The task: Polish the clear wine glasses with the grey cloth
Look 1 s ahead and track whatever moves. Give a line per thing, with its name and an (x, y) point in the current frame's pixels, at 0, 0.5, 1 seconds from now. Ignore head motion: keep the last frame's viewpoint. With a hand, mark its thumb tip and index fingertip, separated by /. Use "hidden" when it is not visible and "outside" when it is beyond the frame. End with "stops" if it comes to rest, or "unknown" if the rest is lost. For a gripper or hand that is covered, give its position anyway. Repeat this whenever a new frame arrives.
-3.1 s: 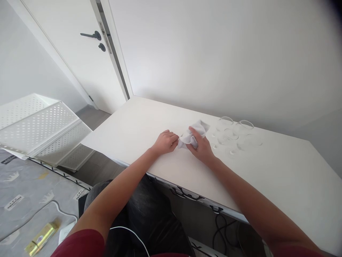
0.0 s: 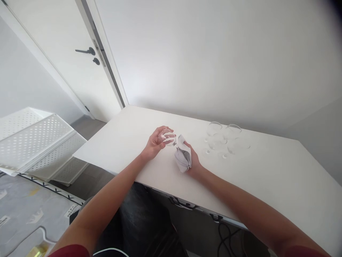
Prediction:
clear wine glass: (168, 138) (203, 148) (241, 164)
grey cloth: (183, 154) (176, 188) (167, 231)
left hand: (166, 145)/(168, 129) (207, 161)/(205, 140) (248, 178)/(245, 155)
right hand: (184, 140)/(180, 150) (170, 240)/(170, 230) (172, 248)/(169, 236)

